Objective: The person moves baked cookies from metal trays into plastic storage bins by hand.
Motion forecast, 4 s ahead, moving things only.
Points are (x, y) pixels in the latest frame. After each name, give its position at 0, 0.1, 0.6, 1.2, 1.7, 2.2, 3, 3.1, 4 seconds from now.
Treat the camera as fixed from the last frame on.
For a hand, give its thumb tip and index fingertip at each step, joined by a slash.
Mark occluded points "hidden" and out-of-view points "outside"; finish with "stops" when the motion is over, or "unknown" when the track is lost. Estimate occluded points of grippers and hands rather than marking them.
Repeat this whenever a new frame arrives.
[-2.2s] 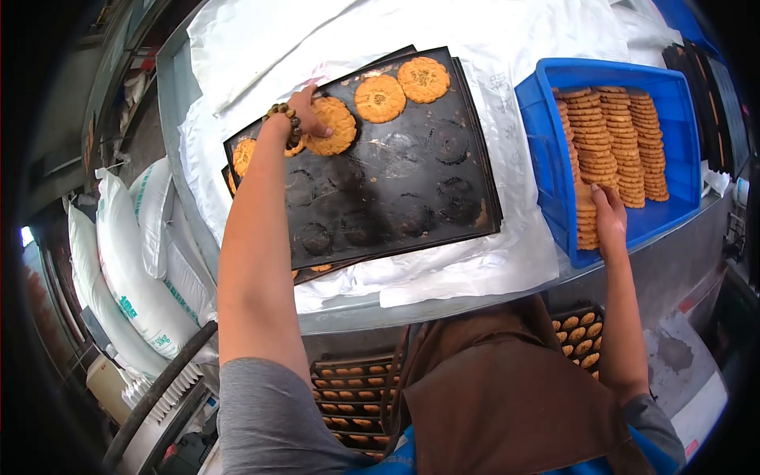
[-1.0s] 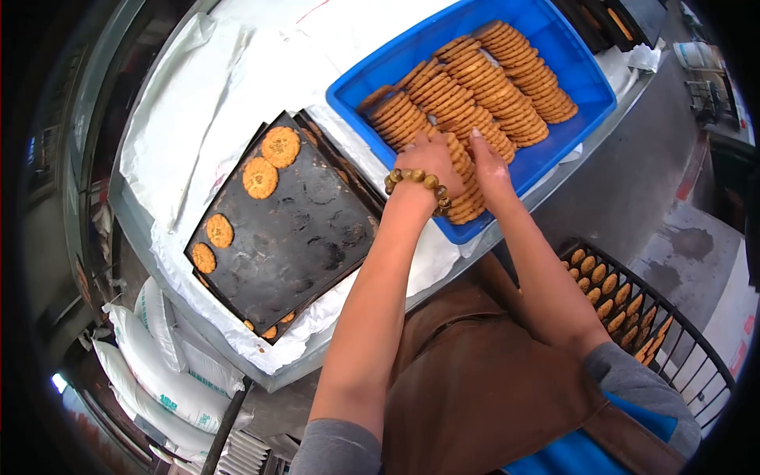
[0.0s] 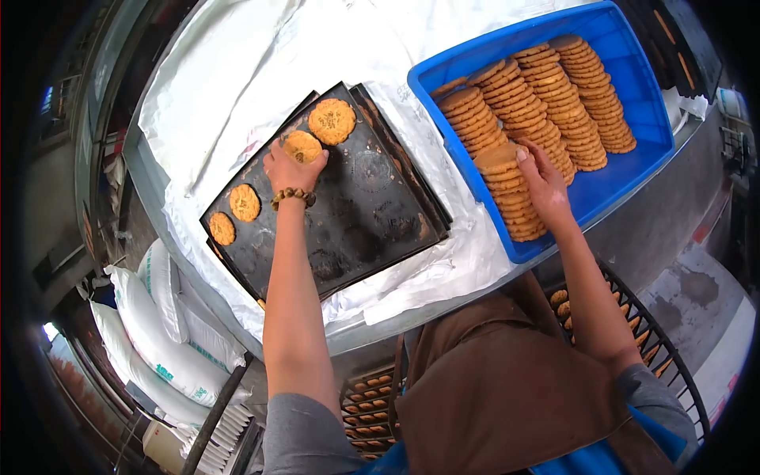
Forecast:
pair of golden cookies: (302, 148) (316, 135) (335, 127) (510, 108) (502, 138) hidden hidden hidden hidden
pair of golden cookies: (245, 202) (245, 202) (245, 202) (245, 202) (245, 202) (243, 201) (223, 223) (226, 228) (514, 93)
left hand: (324, 155)/(277, 141) (337, 147)/(288, 129) (341, 123)/(320, 125) (526, 134)/(531, 106) (526, 156)/(518, 137) (264, 201)/(231, 199) (228, 224)/(203, 220) (227, 228)/(201, 222) (498, 111)/(509, 79)
right hand: (522, 154)/(523, 146) (522, 154)/(522, 146) (522, 156)/(524, 147) (540, 149)/(526, 149) (526, 129)/(518, 125) (500, 137)/(509, 124) (495, 142)/(502, 130) (492, 137)/(500, 125) (506, 145)/(515, 129)

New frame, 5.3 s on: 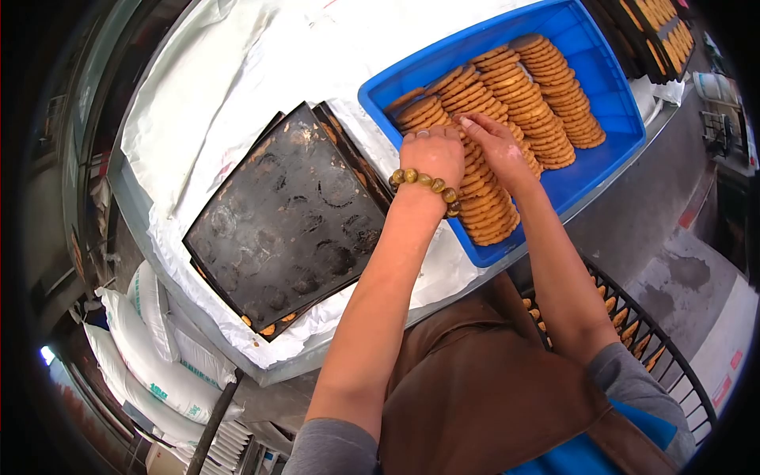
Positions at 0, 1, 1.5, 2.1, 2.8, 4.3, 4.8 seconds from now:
black baking tray: (285, 220) (285, 226) (284, 231) (213, 190) (221, 112) stops
stack of golden cookies: hidden hidden hidden hidden (223, 221) (248, 276) (254, 286)
left hand: (451, 149)/(446, 140) (303, 307)/(307, 314) (286, 307)/(300, 312) (196, 273)/(197, 267) (248, 232)/(226, 227) (247, 279)/(225, 271) (259, 290)/(243, 289)
right hand: (465, 122)/(457, 120) (373, 230)/(386, 218) (376, 228)/(390, 229) (308, 177)/(322, 178) (293, 24)/(303, 28) (361, 267)/(360, 266) (366, 271)/(365, 270)

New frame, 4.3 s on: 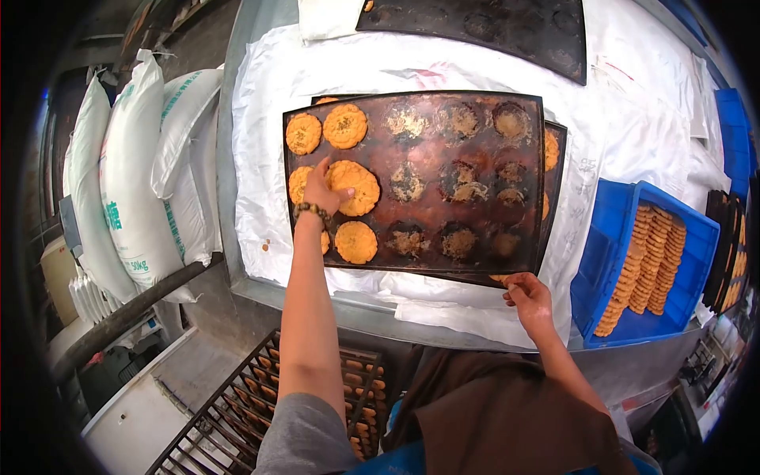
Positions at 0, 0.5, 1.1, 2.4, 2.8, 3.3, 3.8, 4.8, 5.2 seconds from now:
stack of golden cookies: (353, 188) (371, 210) (362, 250) (344, 257) (310, 195) (328, 215) (355, 220) (641, 225) (631, 214)
left hand: (351, 190)/(327, 159) (373, 218)/(351, 200) (365, 252)/(343, 241) (344, 272)/(328, 235) (313, 204)/(303, 165) (332, 232)/(303, 198) (363, 234)/(347, 195) (652, 246)/(656, 219) (628, 236)/(631, 216)
right hand: (512, 286)/(509, 283) (514, 292)/(510, 290) (522, 299)/(518, 296) (518, 299)/(515, 296) (515, 298)/(512, 297) (508, 297)/(505, 294) (514, 310)/(512, 306) (660, 218)/(644, 209) (651, 223)/(642, 208)

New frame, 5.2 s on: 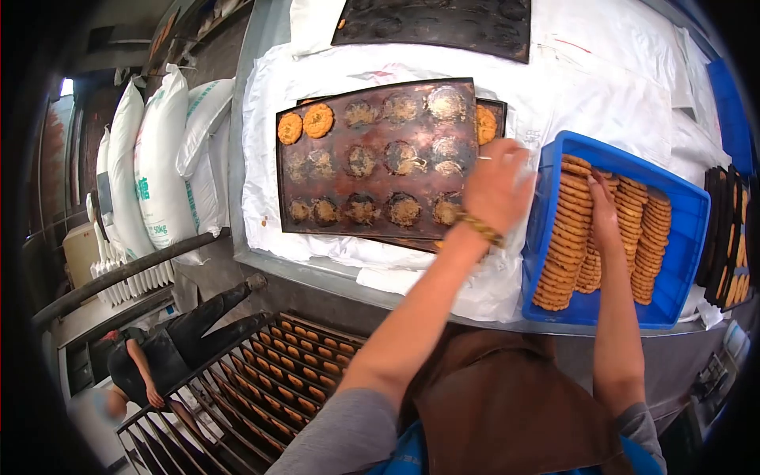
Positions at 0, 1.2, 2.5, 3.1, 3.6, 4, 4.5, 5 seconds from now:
pair of seeded golden cookies: (317, 120) (317, 120) (303, 130) (632, 206) (607, 296) (598, 300) (595, 300) (589, 297)
left hand: (529, 177)/(525, 154) (329, 124)/(303, 123) (305, 136)/(293, 119) (619, 205)/(640, 195) (607, 301)/(614, 291) (598, 309)/(597, 307) (594, 311)/(600, 301) (394, 234)/(391, 232)
right hand: (594, 179)/(591, 170) (626, 214)/(618, 212) (604, 243)/(600, 241) (643, 262)/(630, 254) (653, 300)/(651, 295) (648, 295)/(644, 288) (621, 288)/(618, 287) (545, 251)/(542, 249)

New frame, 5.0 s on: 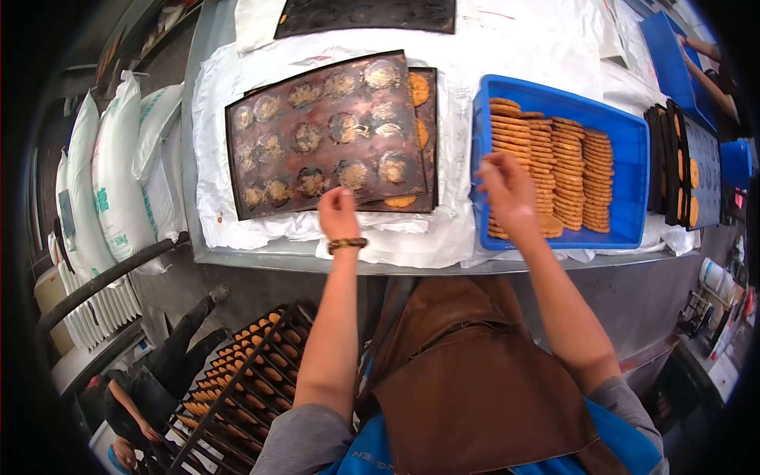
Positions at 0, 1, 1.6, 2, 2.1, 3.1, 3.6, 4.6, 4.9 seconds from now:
reddish-brown baking tray: (327, 133) (309, 128) (353, 16) (372, 21) (382, 12) stops
stack of round golden cookies: hidden hidden (356, 129) (356, 129) (358, 130) (322, 122) (328, 106) (315, 192) (319, 199)
stack of round golden cookies: hidden hidden (401, 131) (401, 131) (401, 131) (403, 93) (398, 94) (377, 167) (388, 187)
left hand: (345, 191)/(342, 191) (262, 190)/(260, 191) (301, 40)/(304, 43) (354, 129)/(352, 105) (358, 128)/(359, 110) (327, 127)/(314, 109) (328, 104)/(304, 89) (310, 199)/(305, 167) (319, 208)/(309, 181)
right hand: (485, 166)/(483, 168) (416, 150)/(421, 164) (440, 31)/(449, 46) (454, 29)/(460, 38) (430, 36)/(442, 34) (397, 99)/(414, 84) (395, 93)/(418, 73) (368, 168)/(386, 154) (382, 196)/(400, 173)

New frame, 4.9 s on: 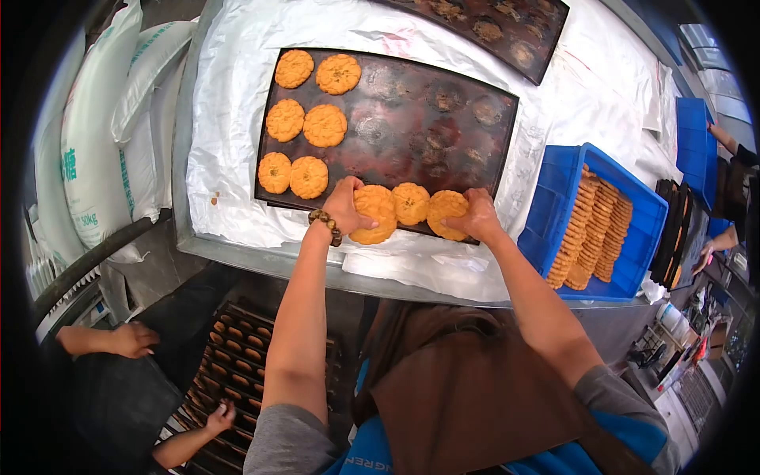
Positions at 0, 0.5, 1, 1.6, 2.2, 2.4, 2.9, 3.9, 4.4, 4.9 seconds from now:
stack of round golden cookies: (372, 214) (405, 217) (430, 223) (514, 240) (585, 262) (583, 253) (584, 249) (604, 260) (599, 266) (595, 269)
stack of round golden cookies: (450, 214) (465, 225) (488, 252) (516, 238) (582, 263) (581, 253) (583, 250) (604, 260) (599, 266) (595, 269)
left hand: (373, 225)/(361, 188) (409, 229)/(394, 187) (436, 231)/(421, 195) (508, 175)/(516, 198) (591, 199)/(576, 215) (601, 188)/(585, 204) (594, 196)/(579, 198) (625, 232)/(602, 232) (624, 241)/(599, 236) (616, 247)/(599, 233)
right hand: (446, 224)/(465, 201) (456, 221)/(476, 207) (499, 253)/(497, 228) (539, 252)/(547, 219) (624, 287)/(608, 247) (618, 270)/(595, 233) (616, 270)/(596, 234) (596, 278)/(625, 249) (622, 262)/(617, 255) (625, 253)/(608, 243)

